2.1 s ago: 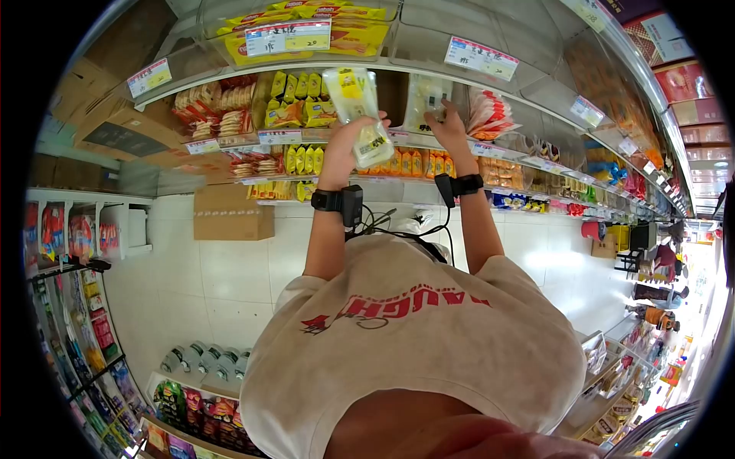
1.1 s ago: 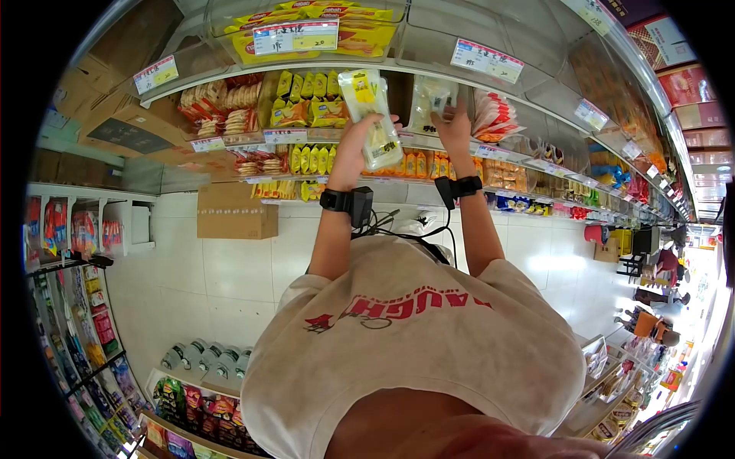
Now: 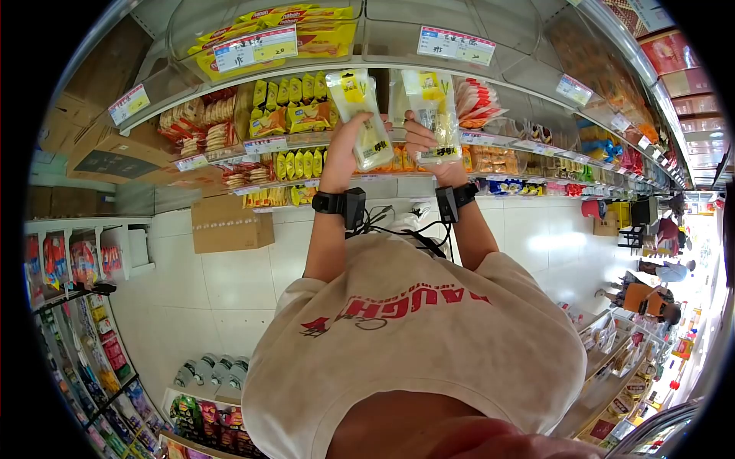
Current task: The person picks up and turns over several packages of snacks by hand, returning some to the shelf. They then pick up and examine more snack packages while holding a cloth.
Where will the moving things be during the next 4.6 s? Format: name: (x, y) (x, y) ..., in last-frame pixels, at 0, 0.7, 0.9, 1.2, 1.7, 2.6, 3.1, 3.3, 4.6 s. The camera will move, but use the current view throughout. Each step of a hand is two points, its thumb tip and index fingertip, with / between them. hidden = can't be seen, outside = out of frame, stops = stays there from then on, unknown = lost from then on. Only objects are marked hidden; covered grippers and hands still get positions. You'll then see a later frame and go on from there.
white and yellow snack packet: (432, 115) (386, 103) hidden hidden hidden hidden hidden hidden hidden
white and yellow snack packet: hidden hidden hidden hidden hidden (411, 89) (411, 94) (424, 97) (395, 103)
left hand: (367, 114)/(375, 109) (367, 104)/(370, 100) (370, 107)/(371, 101) (359, 110)/(369, 106) (369, 114)/(370, 107) (361, 108)/(360, 97) stops
right hand: (434, 110)/(413, 116) (396, 119)/(394, 110) (376, 139)/(372, 121) (412, 120)/(411, 107) (406, 108)/(418, 99) (394, 115)/(385, 102) (412, 105)/(427, 87) (430, 99)/(438, 87) (411, 100)/(407, 95)

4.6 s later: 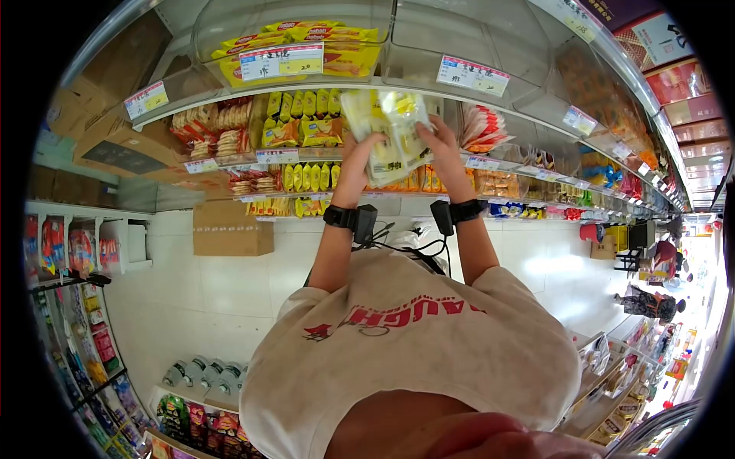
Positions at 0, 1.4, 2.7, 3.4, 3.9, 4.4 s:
stack of white and yellow snack packets: (374, 135) (380, 129) (385, 93) (381, 99) (379, 101) (377, 103)
left hand: (383, 136)/(376, 121) (395, 121)/(394, 109) (389, 95)/(381, 67) (380, 82)/(373, 75) (371, 83)/(371, 76) (396, 127)/(395, 126)
right hand: (424, 124)/(420, 118) (386, 154)/(403, 125) (394, 104)/(407, 89) (398, 104)/(413, 89) (393, 93)/(400, 76) (393, 85)/(399, 65)

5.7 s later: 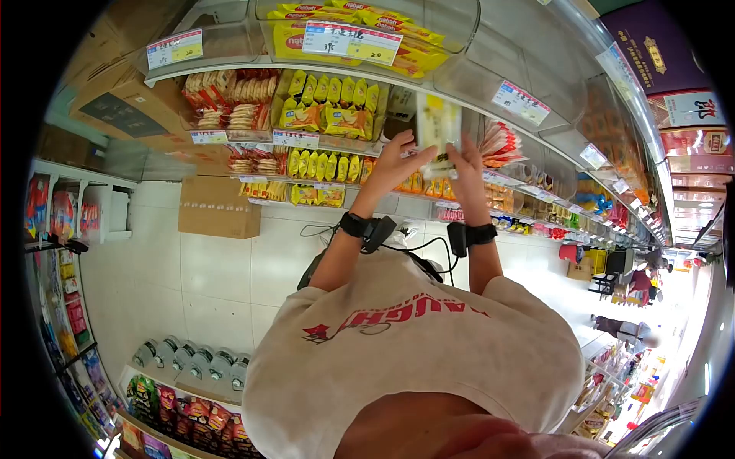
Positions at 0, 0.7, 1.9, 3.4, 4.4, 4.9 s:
bunch of white and yellow snack packets: (438, 134) (404, 135) (400, 132) (408, 126) (395, 129) (398, 136)
white and yellow snack packet: hidden (441, 123) (444, 128) (450, 135) (431, 141) hidden
left hand: (422, 144)/(417, 135) (410, 132)/(418, 127) (409, 136)/(414, 125) (420, 132)/(418, 123) (400, 130)/(415, 123) (406, 142)/(407, 127)
right hand: (450, 149)/(451, 134) (438, 138)/(458, 124) (446, 130)/(455, 125) (443, 142)/(448, 130) (428, 156)/(431, 137) (407, 162)/(426, 133)

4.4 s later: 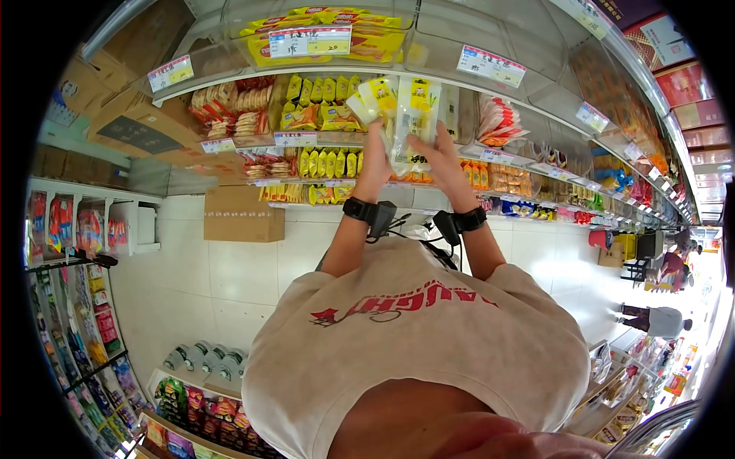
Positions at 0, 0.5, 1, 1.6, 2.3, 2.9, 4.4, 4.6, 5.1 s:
bunch of white and yellow snack packets: (379, 115) (381, 121) (377, 120) (395, 123) (375, 123) (375, 124) (370, 121) (359, 123) (367, 129)
left hand: (382, 115)/(399, 107) (390, 125)/(392, 113) (397, 124)/(398, 111) (415, 129)/(420, 120) (363, 110)/(384, 95) (379, 113)/(397, 108) (368, 115)/(384, 107) (372, 124)/(376, 113) (381, 128)/(379, 116)
right hand: (413, 137)/(417, 118) (393, 145)/(407, 114) (421, 139)/(409, 136) (423, 133)/(410, 129) (403, 136)/(401, 139) (398, 145)/(397, 145) (393, 148)/(391, 134) (393, 147)/(390, 133) (425, 120)/(431, 110)

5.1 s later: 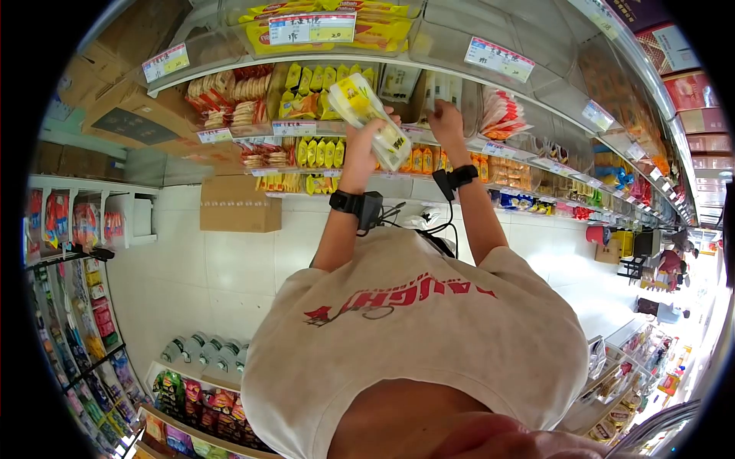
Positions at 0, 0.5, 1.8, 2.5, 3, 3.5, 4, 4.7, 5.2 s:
bunch of white and yellow snack packets: (369, 119) (369, 109) (373, 116) (375, 120) (372, 120) (384, 117) (383, 124) (378, 119) (378, 116)
right hand: (427, 111)/(434, 101) (396, 142)/(390, 124) (398, 144)/(393, 136) (428, 111)/(441, 102) (444, 115)/(450, 109) (412, 153)/(406, 138) (429, 115)/(445, 100) (409, 141)/(404, 125) (392, 133)/(402, 108)

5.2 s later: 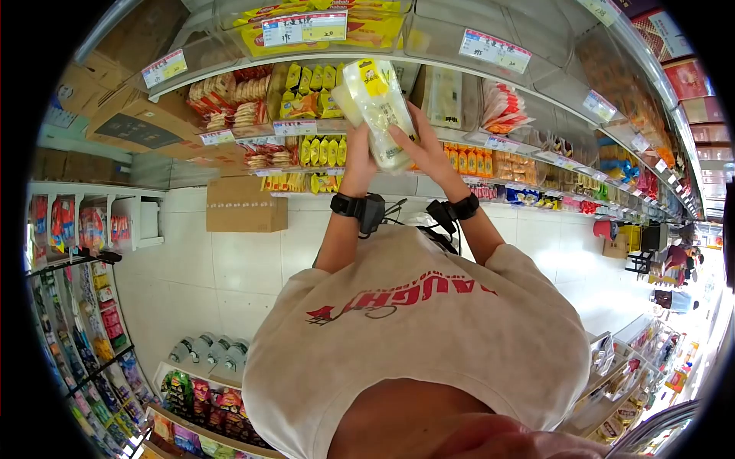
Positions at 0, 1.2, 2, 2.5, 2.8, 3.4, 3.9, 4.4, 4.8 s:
bunch of white and yellow snack packets: (377, 112) (378, 114) (389, 110) (404, 116) (403, 118) (442, 117) (437, 87) (422, 86) (417, 77)
left hand: (373, 118)/(372, 102) (393, 112)/(390, 101) (411, 121)/(398, 104) (419, 137)/(410, 116) (418, 135)/(408, 115) (423, 124)/(432, 94) (419, 95)/(430, 68) (406, 94)/(418, 70) (403, 84)/(406, 62)
right hand: (390, 129)/(400, 104) (400, 124)/(403, 96) (429, 115)/(406, 112) (416, 107)/(422, 91) (413, 116)/(419, 93) (433, 125)/(438, 92) (432, 94)/(433, 77) (414, 101)/(423, 83) (409, 88)/(425, 67)

